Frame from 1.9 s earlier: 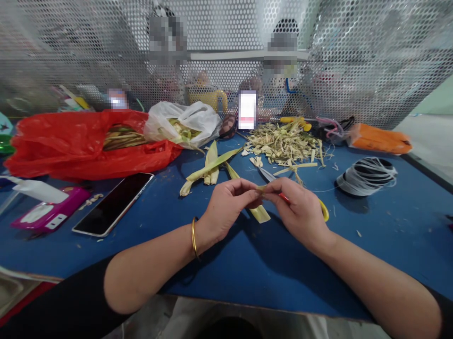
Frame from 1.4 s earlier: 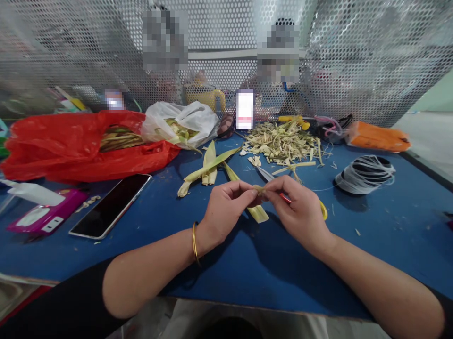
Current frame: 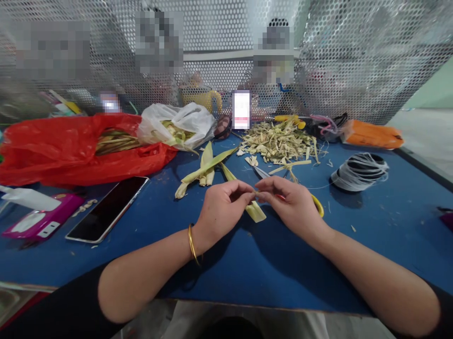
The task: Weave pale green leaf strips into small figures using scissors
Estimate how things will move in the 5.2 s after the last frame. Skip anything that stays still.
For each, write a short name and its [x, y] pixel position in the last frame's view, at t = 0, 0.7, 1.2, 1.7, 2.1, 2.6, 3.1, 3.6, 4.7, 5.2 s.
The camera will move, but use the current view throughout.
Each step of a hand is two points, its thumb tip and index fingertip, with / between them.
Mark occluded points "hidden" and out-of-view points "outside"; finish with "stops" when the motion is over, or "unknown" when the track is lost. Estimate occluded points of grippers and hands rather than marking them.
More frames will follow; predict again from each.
short pale leaf strip: [255, 192] [285, 172] [308, 163] [305, 159] [277, 181] [271, 183] [281, 182] [285, 191] [275, 192] [266, 176]
woven leaf figure: [289, 167] [289, 166] [290, 165] [260, 194] [232, 186] stops
red and yellow scissors: [276, 188] [276, 188] [276, 188] [276, 188] [276, 188] [276, 188] [276, 188] [276, 188] [276, 188] [286, 197]
left hand: [257, 195]/[257, 196] [268, 183]/[265, 176] [293, 171]/[290, 163] [251, 185]/[261, 171] [283, 184]/[277, 189] [272, 183]/[266, 194] [282, 182]/[279, 194] [292, 190]/[289, 196] [279, 190]/[271, 198] [270, 174]/[265, 183]
right hand: [259, 193]/[257, 191] [290, 166]/[291, 171] [317, 148]/[317, 152] [304, 155]/[306, 159] [280, 183]/[280, 184] [319, 177]/[308, 175] [329, 175]/[321, 174] [296, 187]/[292, 194] [344, 168]/[354, 163] [301, 210]/[295, 198]

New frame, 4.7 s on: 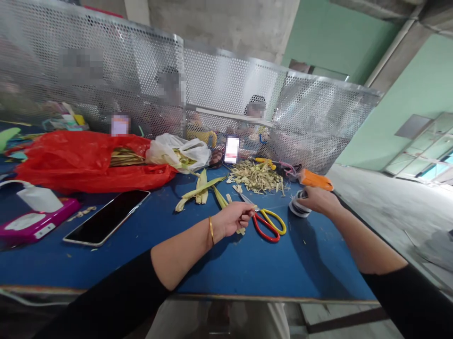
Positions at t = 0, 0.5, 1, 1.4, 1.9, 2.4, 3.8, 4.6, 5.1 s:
short pale leaf strip: [254, 208] [249, 197] [248, 196] [250, 197] [255, 205] [254, 203] [255, 205] [250, 209] [249, 212]
woven leaf figure: [229, 200] [229, 200] [229, 200] [229, 200] [229, 200] [229, 200] [247, 208] stops
red and yellow scissors: [263, 217] [261, 216] [304, 245] [303, 235] [286, 228] [299, 222] stops
left hand: [257, 207]/[252, 212] [252, 196]/[248, 201] [249, 195]/[247, 200] [251, 197]/[248, 202] [259, 205]/[252, 209] [257, 202]/[253, 210] [248, 211]/[248, 207] [252, 207]/[250, 212] [254, 209]/[253, 214]
right hand: [296, 197]/[302, 195] [270, 225]/[267, 217] [304, 241]/[297, 247] [296, 217]/[293, 236] [286, 231]/[289, 228] [253, 205]/[254, 206] [256, 205]/[258, 207] [255, 210]/[251, 213] [252, 210]/[254, 215]

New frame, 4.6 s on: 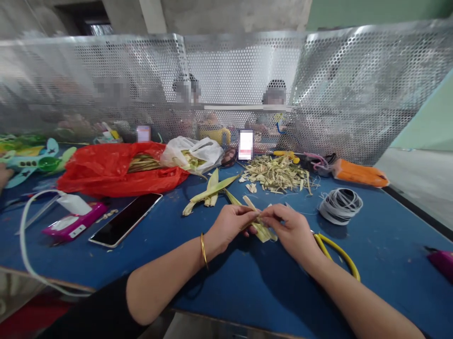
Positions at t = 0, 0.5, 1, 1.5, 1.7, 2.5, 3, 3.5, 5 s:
short pale leaf strip: [260, 216] [260, 219] [261, 221] [265, 209] [261, 206] [270, 214] [277, 206] [275, 208] [274, 221]
woven leaf figure: [255, 213] [256, 216] [257, 217] [255, 216] [251, 214] [262, 227] [263, 215] [261, 215] [258, 223]
left hand: [262, 213]/[262, 219] [265, 215]/[265, 221] [268, 225]/[267, 222] [263, 216]/[261, 219] [260, 213]/[257, 217] [262, 230]/[268, 235] [272, 220]/[267, 213] [273, 223]/[264, 216] [267, 227]/[263, 222]
right hand: [266, 217]/[261, 221] [263, 217]/[266, 222] [265, 219]/[266, 224] [271, 217]/[266, 216] [268, 224]/[258, 224] [264, 219]/[267, 223] [269, 210]/[271, 216] [267, 212]/[269, 216] [265, 223]/[265, 227]

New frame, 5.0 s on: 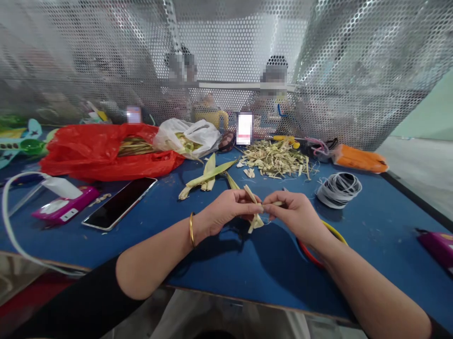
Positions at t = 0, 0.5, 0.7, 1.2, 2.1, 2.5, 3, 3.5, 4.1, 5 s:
short pale leaf strip: [273, 204] [269, 205] [265, 206] [263, 208] hidden hidden [267, 200] [265, 198] [263, 194] [270, 202]
left hand: [266, 210]/[261, 205] [260, 208]/[257, 212] [259, 209]/[257, 212] [257, 210]/[257, 213] [259, 208]/[256, 214] [259, 207]/[255, 212] [256, 202]/[254, 209] [259, 205]/[256, 211] [258, 203]/[253, 209] [258, 206]/[256, 212]
right hand: [263, 206]/[263, 211] [264, 205]/[258, 207] [263, 207]/[253, 204] [263, 208]/[251, 203] [261, 206]/[262, 211] [267, 206]/[258, 209] [262, 205]/[263, 205] [266, 205]/[260, 209] [266, 204]/[255, 201] [263, 200]/[264, 206]

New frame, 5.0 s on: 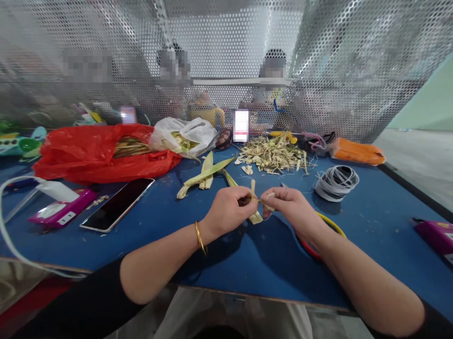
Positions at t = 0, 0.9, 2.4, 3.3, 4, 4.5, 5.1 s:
short pale leaf strip: [268, 198] [258, 184] [256, 189] [265, 185] [268, 190] [260, 186] [281, 223]
woven leaf figure: [255, 198] [246, 196] [244, 196] [250, 191] [252, 193] [247, 193] [261, 212]
thin piece of grey wire: [265, 213] [263, 197] hidden hidden hidden hidden hidden
left hand: [256, 201]/[255, 208] [252, 192]/[256, 196] [251, 197]/[250, 201] [256, 196]/[256, 201] [256, 199]/[256, 204] [253, 196]/[253, 202] [267, 224]/[264, 214]
right hand: [261, 196]/[262, 202] [265, 190]/[271, 196] [269, 211]/[270, 213] [260, 200]/[266, 209] [261, 202]/[266, 210] [255, 214]/[253, 226] [262, 192]/[267, 202]

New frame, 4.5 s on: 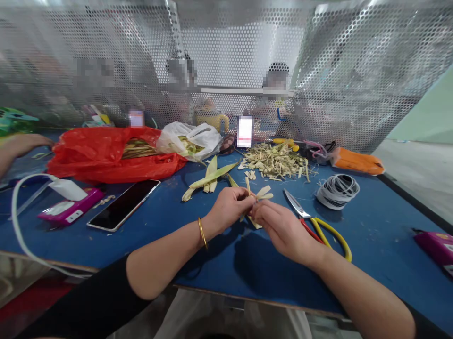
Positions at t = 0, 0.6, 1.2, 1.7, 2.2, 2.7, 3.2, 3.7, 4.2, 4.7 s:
short pale leaf strip: [264, 191] [284, 228] [265, 194] [281, 215] [275, 207] [269, 199] [263, 192] [276, 229] [272, 199] [269, 196]
woven leaf figure: [251, 198] [265, 217] [251, 195] [262, 210] [249, 199] [258, 208] [248, 194] [263, 215] [255, 199] [254, 201]
left hand: [257, 200]/[257, 207] [271, 228]/[268, 218] [258, 203]/[250, 198] [270, 222]/[263, 212] [258, 201]/[254, 199] [257, 218]/[256, 220] [253, 198]/[251, 197] [263, 226]/[263, 225] [265, 205]/[261, 199] [260, 209]/[253, 205]
right hand: [259, 218]/[257, 230] [266, 197]/[270, 207] [262, 213]/[264, 222] [261, 206]/[268, 214] [264, 210]/[262, 220] [267, 206]/[266, 215] [259, 211]/[263, 221] [267, 204]/[272, 214] [259, 205]/[265, 215] [265, 207]/[265, 216]

